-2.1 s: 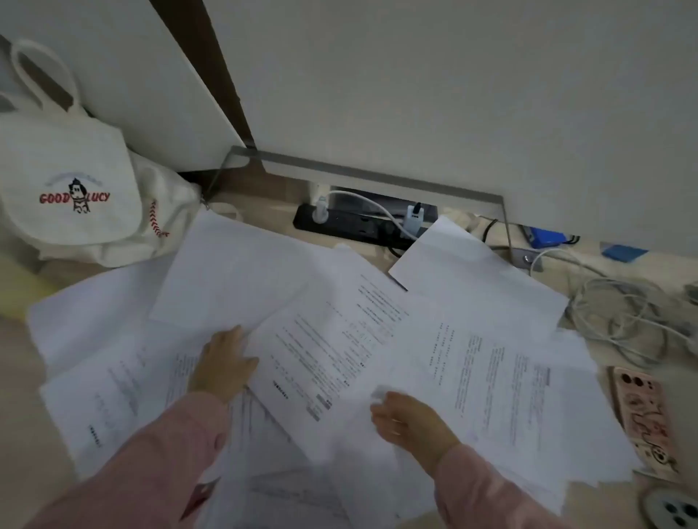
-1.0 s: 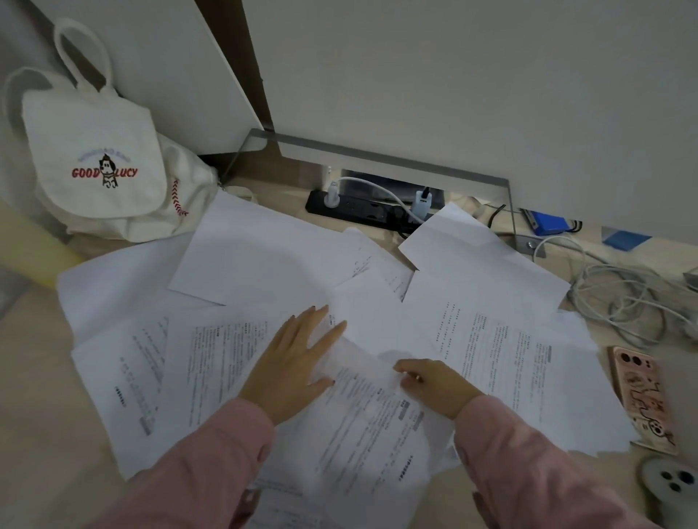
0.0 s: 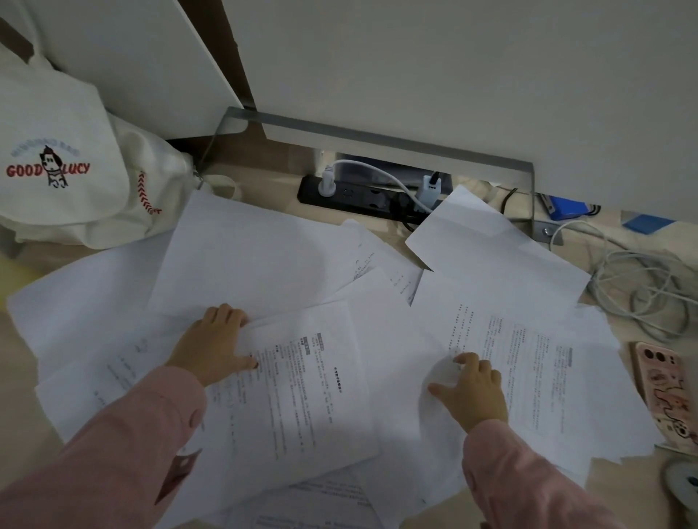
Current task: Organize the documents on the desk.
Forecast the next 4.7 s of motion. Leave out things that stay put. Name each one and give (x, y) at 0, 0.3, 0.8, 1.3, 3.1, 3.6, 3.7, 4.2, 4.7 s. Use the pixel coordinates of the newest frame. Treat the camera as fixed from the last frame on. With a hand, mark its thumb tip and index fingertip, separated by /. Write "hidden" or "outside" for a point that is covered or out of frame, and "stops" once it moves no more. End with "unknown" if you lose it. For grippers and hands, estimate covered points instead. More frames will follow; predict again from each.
printed sheet with bold title: (278, 404) (275, 410) (338, 399) (363, 484) hidden hidden hidden hidden hidden
printed sheet with text boxes: (404, 393) (406, 379) (492, 226) (358, 357) (346, 412) (310, 363) (311, 376) hidden hidden
printed sheet with text boxes: (513, 365) (513, 365) (513, 365) (513, 365) (563, 331) (408, 452) (410, 470) (385, 429) (388, 378)
left hand: (261, 355)/(246, 320) (258, 350)/(262, 327) (279, 368)/(286, 361) (320, 421)/(317, 397) (299, 427)/(301, 417) (265, 404)/(279, 405) (283, 395)/(299, 398) (335, 407)/(339, 389) (334, 362)/(339, 352)
right hand: (432, 382)/(459, 359) (458, 369)/(457, 376) (594, 314)/(573, 292) (393, 459)/(373, 451) (609, 425)/(619, 428) (504, 415)/(496, 422) (501, 398)/(493, 406) (440, 315)/(429, 297) (500, 336)/(502, 309)

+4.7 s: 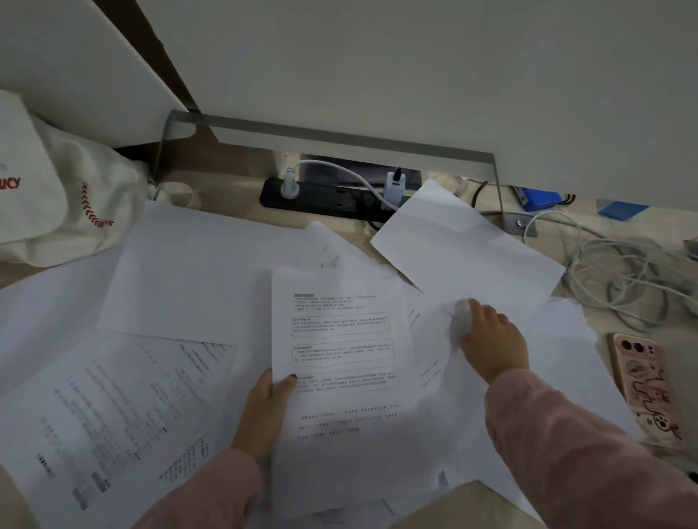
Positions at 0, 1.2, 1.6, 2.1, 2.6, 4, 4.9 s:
printed sheet with text boxes: (349, 387) (314, 464) (321, 474) (305, 450) (283, 355) hidden hidden
printed sheet with paragraphs: (469, 251) (409, 394) (404, 399) (413, 414) (354, 429) (184, 455) (59, 501)
left hand: (295, 373)/(301, 362) (308, 416)/(309, 400) (303, 416)/(313, 408) (287, 393)/(302, 400) (254, 370)/(297, 389) (139, 496)/(140, 463) outside/(21, 513)
right hand: (471, 335)/(474, 307) (501, 403)/(492, 407) (493, 435)/(477, 433) (501, 364)/(491, 349) (373, 312)/(356, 299) (289, 364)/(292, 342) (244, 361)/(231, 349)

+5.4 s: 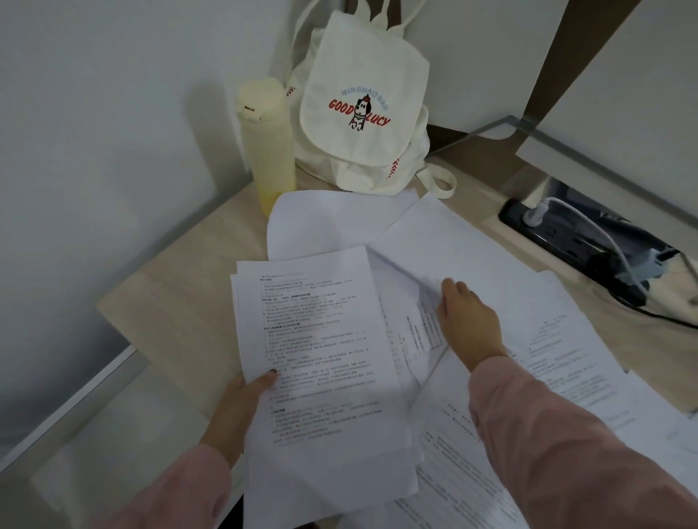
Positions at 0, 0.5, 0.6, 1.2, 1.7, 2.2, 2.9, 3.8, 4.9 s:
printed sheet with paragraphs: (322, 360) (315, 364) (290, 365) hidden hidden hidden hidden hidden hidden
printed sheet with paragraphs: (458, 267) (436, 278) (407, 304) (322, 389) (323, 370) (325, 374) (344, 392) hidden hidden
printed sheet with text boxes: (327, 224) (327, 224) (327, 224) (327, 224) (352, 228) (352, 225) (476, 194) (340, 372) (475, 330)
left hand: (279, 371)/(281, 359) (278, 368)/(277, 358) (280, 368)/(279, 359) (277, 358)/(276, 349) (276, 349)/(281, 341) (279, 351)/(282, 342) (299, 355)/(302, 347) (292, 363)/(298, 337) (377, 311)/(381, 283)
right hand: (445, 299)/(449, 295) (485, 253)/(480, 262) (482, 271)/(475, 278) (395, 328)/(389, 329) (413, 244)/(432, 246) (420, 270)/(437, 274) (553, 251)/(535, 246) (410, 419)/(406, 385) (521, 376)/(528, 354)

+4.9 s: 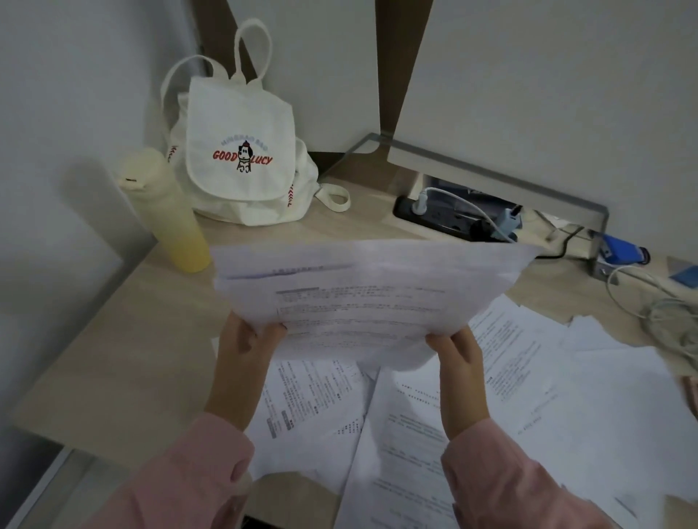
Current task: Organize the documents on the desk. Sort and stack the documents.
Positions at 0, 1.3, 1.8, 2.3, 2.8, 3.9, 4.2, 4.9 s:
printed sheet with text boxes: (365, 311) (465, 397) (589, 507) (553, 409) stops
printed sheet with bold title: (305, 398) (305, 398) (305, 398) (305, 398) (305, 398) (258, 417) (257, 403) (211, 304)
printed sheet with text boxes: (398, 453) (398, 453) (398, 453) (398, 453) (398, 453) (328, 352) (346, 345) (251, 353)
left hand: (294, 322)/(290, 298) (400, 377)/(418, 379) (507, 471)/(520, 480) (505, 476)/(505, 455) (307, 403)/(302, 377) (235, 357)/(236, 348) (205, 368)/(213, 356) (184, 327)/(209, 328)
right hand: (423, 335)/(419, 317) (532, 422)/(522, 410) (644, 521)/(633, 506) (650, 521)/(654, 503) (432, 412)/(428, 385) (384, 317)/(382, 325) (406, 310)/(398, 313) (314, 293)/(309, 297)

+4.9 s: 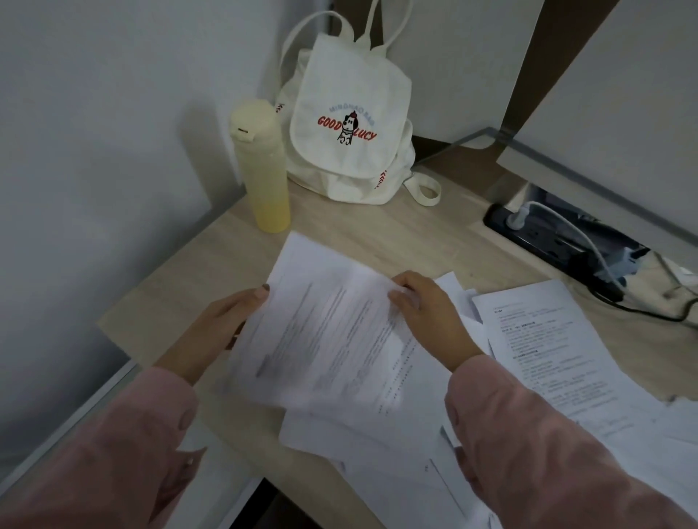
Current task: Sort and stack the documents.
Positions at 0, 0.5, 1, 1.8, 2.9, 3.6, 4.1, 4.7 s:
printed sheet with bold title: (292, 272) (279, 183) hidden hidden hidden hidden hidden hidden
printed sheet with text boxes: (338, 344) (367, 271) (302, 321) (233, 347) (253, 466) hidden hidden hidden
densely printed sheet: hidden (360, 427) (360, 427) (350, 370) (278, 374) (283, 373) (273, 368) (274, 369)
printed sheet with text boxes: hidden hidden (424, 321) (424, 321) (424, 321) (424, 321) (426, 319) (343, 334)
left hand: (268, 292)/(287, 297) (316, 289)/(322, 271) (254, 316)/(257, 301) (178, 362)/(179, 343) (246, 386)/(247, 367) (247, 390)/(243, 366) (220, 381)/(223, 356) (229, 377)/(230, 352)
right hand: (391, 288)/(384, 291) (444, 271)/(439, 258) (397, 400)/(403, 361) (388, 395)/(381, 371) (344, 376)/(353, 344) (383, 384)/(393, 349) (407, 397)/(405, 355) (348, 336)/(348, 352)

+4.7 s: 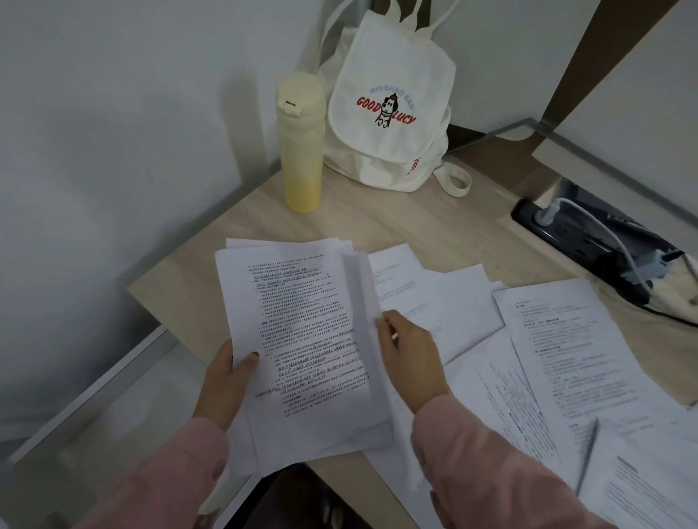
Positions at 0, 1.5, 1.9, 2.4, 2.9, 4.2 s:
printed sheet with text boxes: (369, 316) (316, 345) (322, 344) (344, 328) (353, 353) (348, 361)
printed form sheet: (464, 305) (421, 286) (453, 264) (588, 137) (547, 343) (493, 338)
left hand: (257, 350)/(257, 327) (265, 344)/(264, 324) (272, 340)/(267, 319) (302, 320)/(302, 300) (318, 328)/(312, 306) (315, 337)/(310, 324)
right hand: (378, 317)/(377, 333) (412, 308)/(425, 269) (468, 249)/(469, 242) outside (480, 393)/(481, 387) (558, 398)/(563, 389)

